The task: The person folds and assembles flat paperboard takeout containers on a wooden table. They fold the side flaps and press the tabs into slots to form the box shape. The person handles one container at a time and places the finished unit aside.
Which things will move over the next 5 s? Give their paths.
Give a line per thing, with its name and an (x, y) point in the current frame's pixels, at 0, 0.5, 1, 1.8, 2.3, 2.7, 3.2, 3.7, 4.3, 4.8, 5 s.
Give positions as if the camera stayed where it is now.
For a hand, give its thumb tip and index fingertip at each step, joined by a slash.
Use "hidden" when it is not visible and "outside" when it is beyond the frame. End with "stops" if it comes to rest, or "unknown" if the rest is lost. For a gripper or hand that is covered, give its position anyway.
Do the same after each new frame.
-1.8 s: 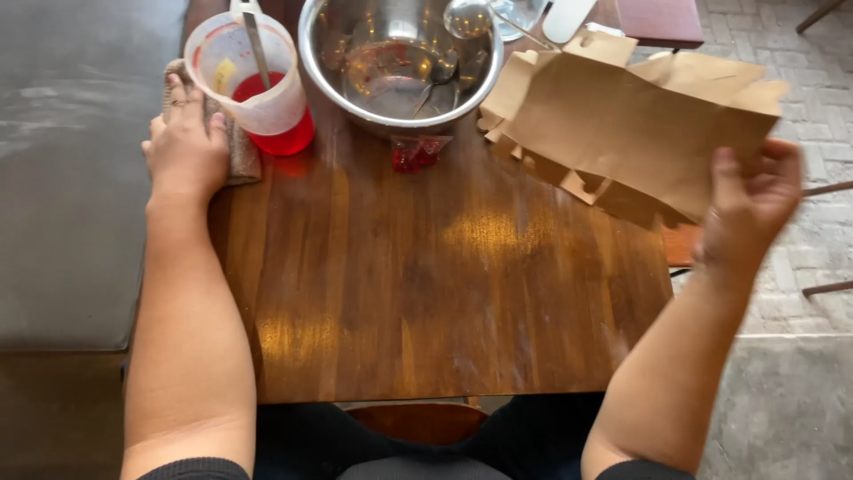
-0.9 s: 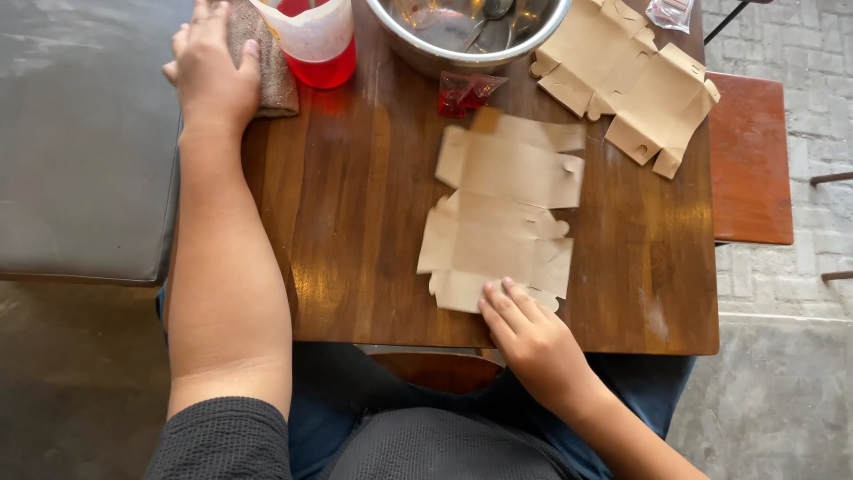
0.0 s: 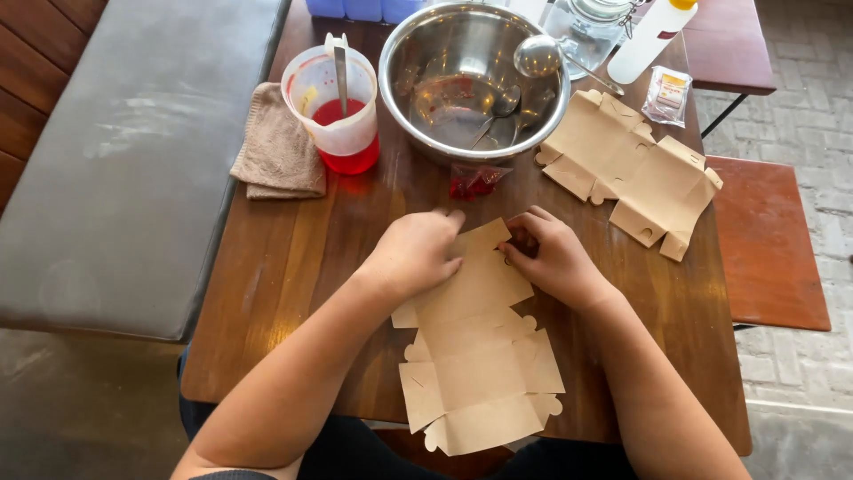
flat brown paperboard takeout container: (473, 333) (464, 340) (476, 350) (504, 323) (495, 329) (491, 332) stops
left hand: (455, 265)/(451, 235) (412, 255)/(413, 208) (472, 274)/(478, 252) (462, 251)/(454, 246) (476, 254)/(484, 223) (479, 255)/(477, 233) (477, 255)/(473, 227) (478, 249)/(477, 225) stops
right hand: (505, 249)/(510, 231) (505, 242)/(498, 228) (494, 258)/(494, 232) (506, 243)/(509, 233) (493, 249)/(491, 242) (506, 260)/(501, 244) (505, 258)/(493, 230) (513, 269)/(499, 241) (504, 258)/(490, 225) (508, 265)/(501, 249) (505, 262)/(497, 242)

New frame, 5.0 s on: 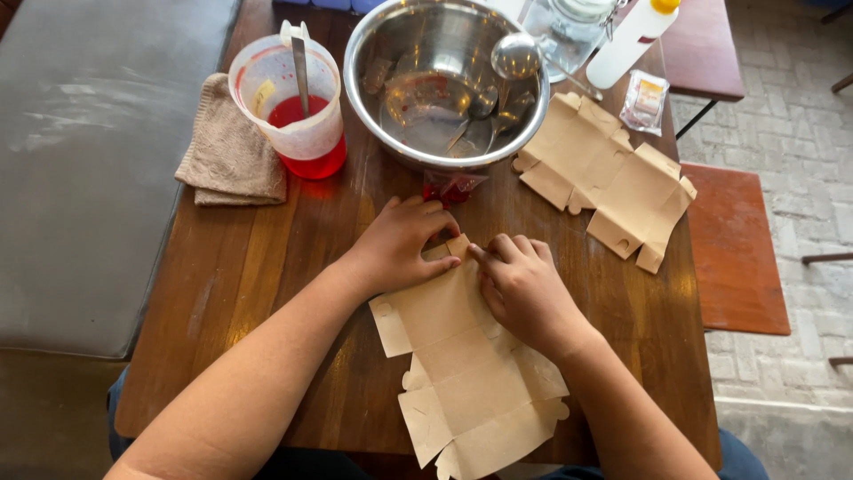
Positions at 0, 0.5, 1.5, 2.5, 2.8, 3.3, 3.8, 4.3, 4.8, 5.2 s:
right hand: (481, 277)/(472, 256) (482, 279)/(477, 264) (480, 285)/(474, 256) (467, 274)/(466, 238) (468, 279)/(466, 243) (477, 284)/(475, 255) (467, 281)/(462, 238) (471, 287)/(468, 248) (466, 281)/(462, 238) (479, 279)/(479, 264)

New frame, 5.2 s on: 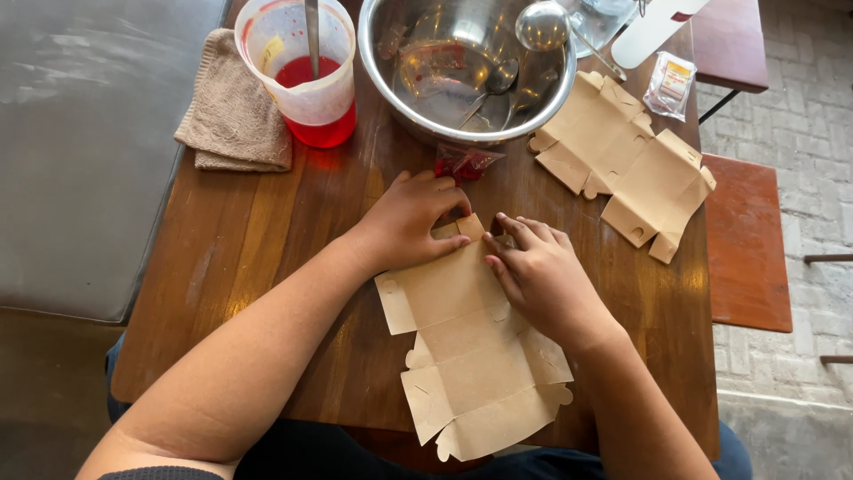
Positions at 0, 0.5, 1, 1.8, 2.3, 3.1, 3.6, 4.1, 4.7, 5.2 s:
right hand: (490, 261)/(490, 245) (479, 264)/(480, 230) (475, 261)/(474, 219) (482, 262)/(478, 228) (481, 264)/(481, 236) (484, 259)/(475, 233) (470, 251)/(465, 212) (483, 270)/(478, 236) (468, 263)/(470, 219) (476, 268)/(477, 232)

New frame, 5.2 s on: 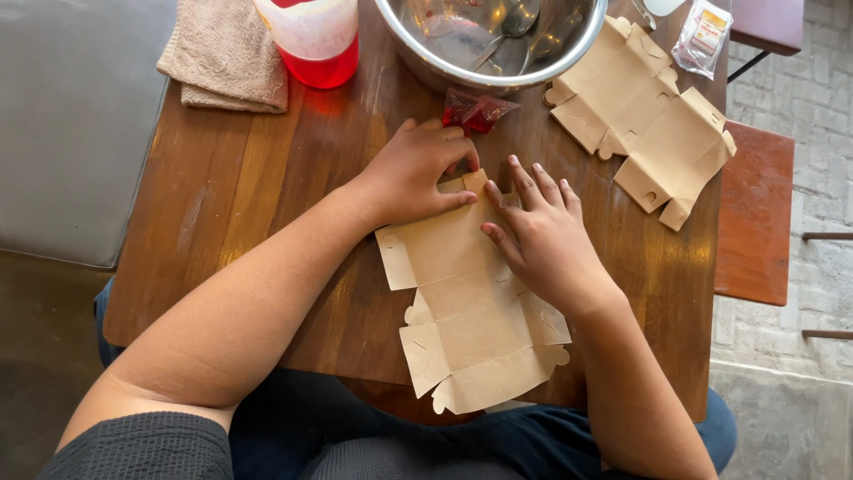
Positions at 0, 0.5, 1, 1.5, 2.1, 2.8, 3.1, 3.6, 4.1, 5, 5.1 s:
right hand: (484, 225)/(486, 188) (476, 216)/(480, 169) (487, 229)/(492, 194) (485, 223)/(485, 182) (478, 218)/(482, 176) (481, 218)/(482, 176) (479, 220)/(482, 172) (472, 237)/(489, 176) (470, 246)/(496, 192) stops

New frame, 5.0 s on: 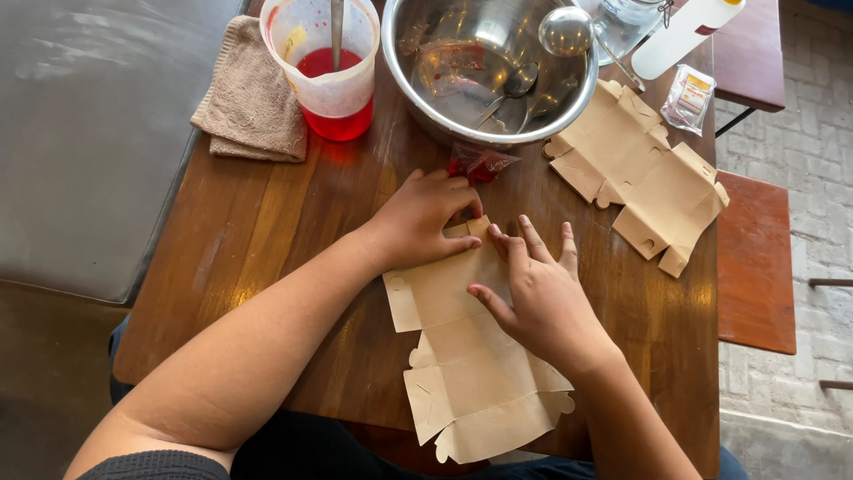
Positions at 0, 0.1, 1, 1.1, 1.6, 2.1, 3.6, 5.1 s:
right hand: (470, 289)/(497, 235) (472, 288)/(500, 236) (450, 300)/(493, 234) (447, 297)/(491, 230) (446, 294)/(492, 228) (454, 288)/(493, 226) (468, 288)/(494, 229) (472, 281)/(495, 231)

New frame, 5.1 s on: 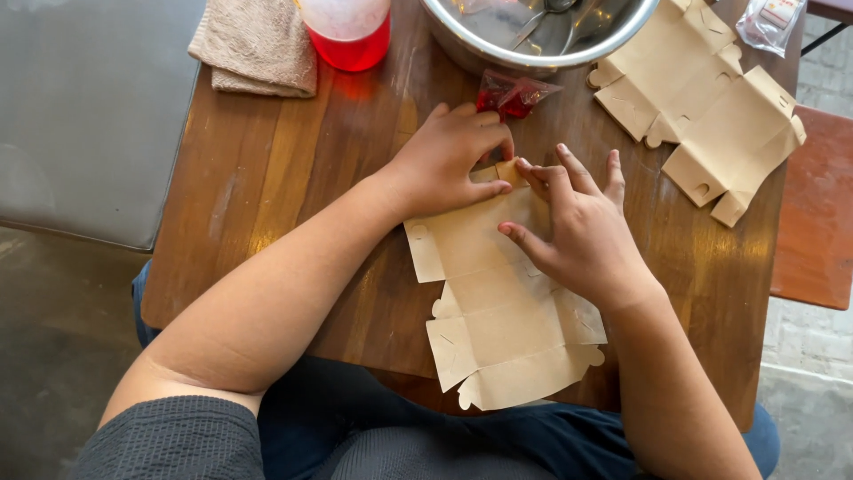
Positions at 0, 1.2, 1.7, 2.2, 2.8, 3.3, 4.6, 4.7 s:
right hand: (502, 229)/(530, 173) (498, 233)/(527, 176) (499, 234)/(524, 170) (496, 234)/(523, 170) (489, 233)/(520, 167) (501, 233)/(531, 183) (488, 226)/(518, 160) (487, 227)/(518, 160)

